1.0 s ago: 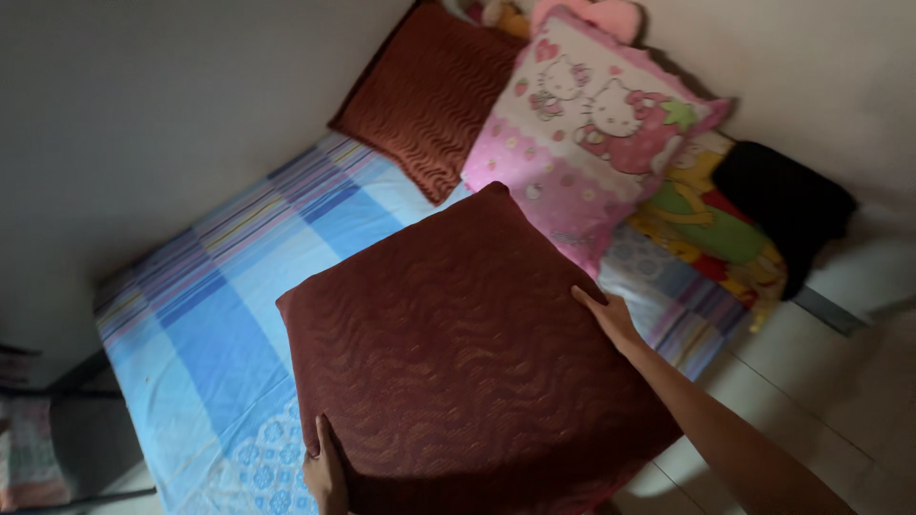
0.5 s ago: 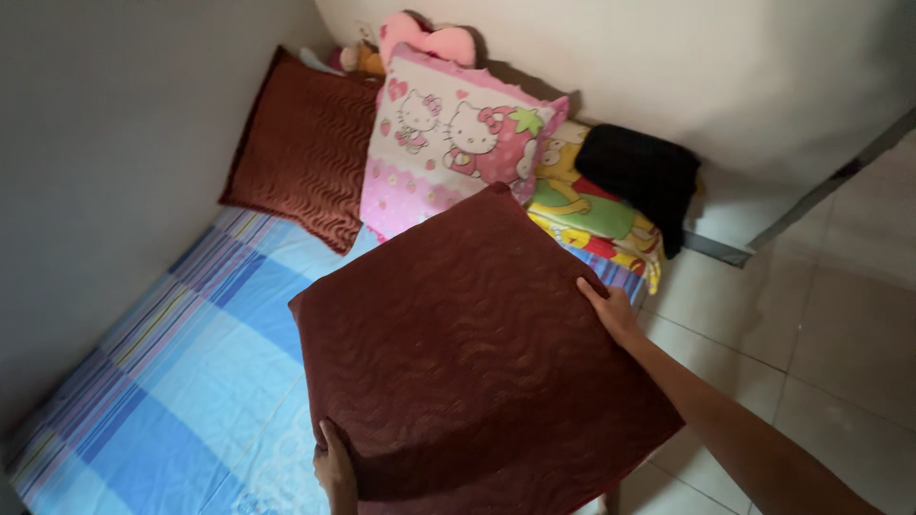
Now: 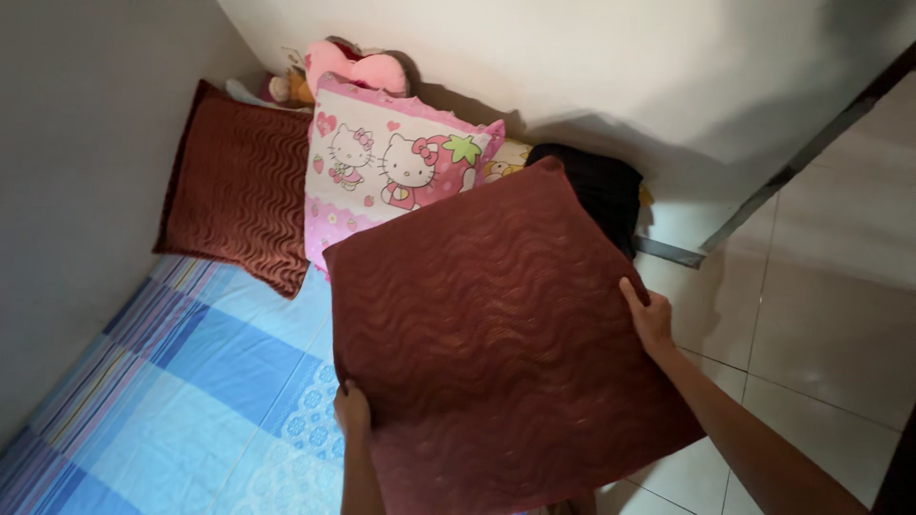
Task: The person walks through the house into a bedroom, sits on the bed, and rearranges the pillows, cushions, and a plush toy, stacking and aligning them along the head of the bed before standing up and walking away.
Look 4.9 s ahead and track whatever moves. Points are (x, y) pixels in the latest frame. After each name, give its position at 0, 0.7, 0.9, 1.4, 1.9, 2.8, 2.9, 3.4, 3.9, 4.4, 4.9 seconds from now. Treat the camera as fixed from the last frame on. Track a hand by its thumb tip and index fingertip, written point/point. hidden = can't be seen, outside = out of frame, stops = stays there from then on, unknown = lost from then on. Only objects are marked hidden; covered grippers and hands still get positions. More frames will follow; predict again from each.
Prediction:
maroon square cushion with wavy pattern: (497, 343) (519, 225) (521, 213) (511, 231) (498, 252) (497, 232) (493, 238) (486, 254) (487, 241) stops
left hand: (348, 381)/(345, 382) (375, 254)/(375, 261) (391, 239)/(390, 245) (400, 255)/(390, 255) (391, 279)/(379, 286) (386, 306)/(384, 309) (378, 319)/(375, 320) (431, 315)/(400, 316) (448, 243)/(419, 241) (550, 194)/(513, 177) (765, 155)/(711, 132)
right hand: (623, 283)/(627, 310) (652, 282)/(644, 313) (648, 298)/(640, 313) (606, 340)/(606, 344) (580, 381)/(586, 377) (635, 262)/(616, 287) (628, 265)/(611, 289) (607, 271)/(625, 284) (571, 227)/(597, 213) (662, 190)/(693, 172) outside

